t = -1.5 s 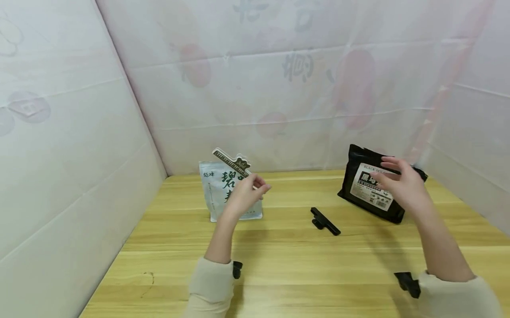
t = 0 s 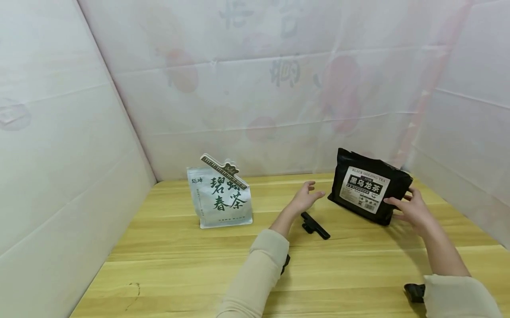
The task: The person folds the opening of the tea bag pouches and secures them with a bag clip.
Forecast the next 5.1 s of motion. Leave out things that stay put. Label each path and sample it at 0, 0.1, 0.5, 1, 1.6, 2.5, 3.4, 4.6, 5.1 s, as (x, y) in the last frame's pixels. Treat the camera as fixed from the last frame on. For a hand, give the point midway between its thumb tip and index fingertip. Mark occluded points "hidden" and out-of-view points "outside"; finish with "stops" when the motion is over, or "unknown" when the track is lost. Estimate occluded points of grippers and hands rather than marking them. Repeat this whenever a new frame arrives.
black oolong tea pouch: (367, 186) (367, 186) (367, 186) (367, 186) (369, 187) (371, 186) (371, 187) (347, 184) (339, 184)

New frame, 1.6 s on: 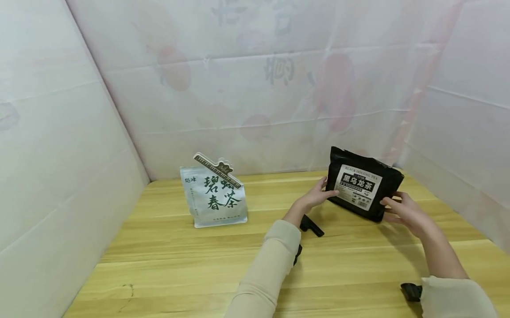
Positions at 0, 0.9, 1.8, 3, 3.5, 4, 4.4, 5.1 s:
black oolong tea pouch: (362, 185) (364, 184) (364, 184) (340, 182) (333, 182) (327, 182) (322, 184) (311, 184)
left hand: (341, 183) (345, 185) (345, 186) (322, 180) (315, 178) (309, 179) (304, 180) (294, 178)

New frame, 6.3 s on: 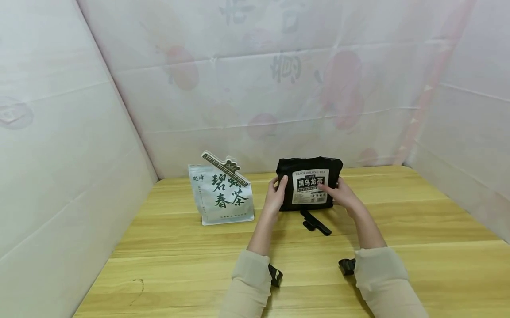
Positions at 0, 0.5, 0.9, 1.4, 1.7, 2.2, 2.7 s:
left hand: (289, 176) (284, 176) (280, 176) (278, 178) (278, 177) (278, 174) (277, 170)

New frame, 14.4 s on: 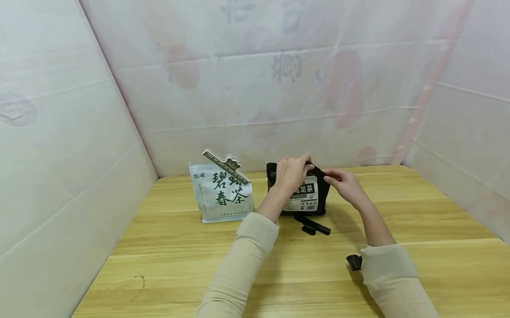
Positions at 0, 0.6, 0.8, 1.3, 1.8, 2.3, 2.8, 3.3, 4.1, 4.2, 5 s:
black bag clip: (312, 225) (312, 225) (312, 225) (312, 225) (312, 225) (306, 224) (306, 223) (311, 227) (313, 226) (314, 226) (323, 213)
right hand: (331, 174) (331, 175) (333, 176) (337, 189) (317, 224) (314, 230) (316, 229) (315, 225) (319, 225) (320, 225) (330, 209)

